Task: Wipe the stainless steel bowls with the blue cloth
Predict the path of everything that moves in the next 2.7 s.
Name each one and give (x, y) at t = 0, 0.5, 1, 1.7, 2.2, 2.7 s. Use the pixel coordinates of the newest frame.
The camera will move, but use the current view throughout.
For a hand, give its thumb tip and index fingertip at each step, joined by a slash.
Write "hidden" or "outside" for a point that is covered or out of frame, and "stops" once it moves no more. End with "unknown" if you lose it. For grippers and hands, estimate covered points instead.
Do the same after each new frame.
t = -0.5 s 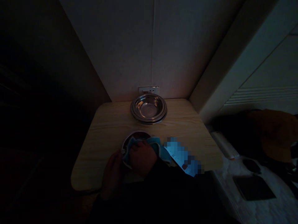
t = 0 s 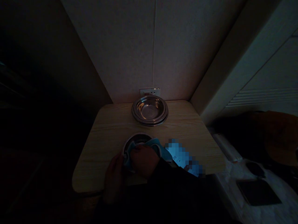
blue cloth: (147, 151) (148, 155) (147, 155) (150, 160) (147, 162) (146, 160)
right hand: (131, 159)/(132, 159) (134, 167)/(135, 167) (128, 161)/(130, 159) (130, 169)/(129, 166) (128, 162)/(127, 160) (127, 161)/(128, 163)

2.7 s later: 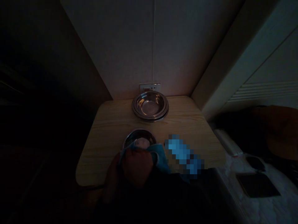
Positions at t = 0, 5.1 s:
blue cloth: (147, 155) (147, 138)
left hand: (122, 152)/(126, 153) (129, 153)/(128, 147)
right hand: (128, 156)/(129, 157) (136, 132)/(137, 132)

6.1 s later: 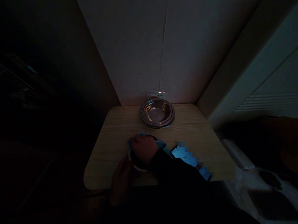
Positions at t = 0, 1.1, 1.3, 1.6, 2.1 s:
small stainless steel bowl: (145, 153) (148, 155) (148, 155) (152, 159) (151, 156)
blue cloth: (149, 144) (155, 157) (180, 150) (178, 162) (175, 154)
right hand: (137, 142)/(135, 140) (159, 156)/(156, 154) (152, 148)/(150, 145) (151, 161)/(152, 163) (149, 148)/(149, 150)

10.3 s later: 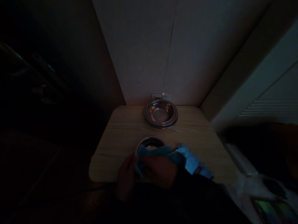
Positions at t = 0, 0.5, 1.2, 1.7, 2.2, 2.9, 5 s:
blue cloth: (166, 147) (167, 143) (162, 146) (163, 157) (161, 159) (157, 162) (140, 147)
left hand: (138, 155)/(138, 152) (138, 157)/(139, 153) (133, 155)/(135, 154) (132, 156)/(134, 153) (131, 156)/(133, 154) (131, 163)/(136, 157) (137, 165)/(138, 159)

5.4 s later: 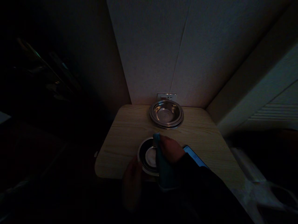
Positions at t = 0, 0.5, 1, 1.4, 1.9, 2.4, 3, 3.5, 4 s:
small stainless steel bowl: (154, 156) (154, 154) (151, 154) (154, 158) (153, 159) (153, 156) (151, 156) (148, 155) (152, 157)
blue cloth: (164, 165) (170, 167) (170, 173) (151, 147) (161, 162) (161, 156) (160, 165) (159, 165) (158, 161)
left hand: (140, 160)/(141, 155) (139, 162)/(135, 155) (135, 162)/(135, 154) (139, 164)/(139, 157) (139, 161)/(139, 156) (136, 157)/(142, 154) (130, 159)/(140, 157) (128, 159)/(137, 158) (132, 167)/(134, 160)
right hand: (160, 142)/(158, 140) (171, 147)/(166, 141) (175, 157)/(169, 148) (157, 149)/(152, 142) (154, 168)/(148, 170) (136, 160)/(133, 150) (137, 168)/(134, 159) (139, 176)/(134, 170) (134, 175)/(131, 163)

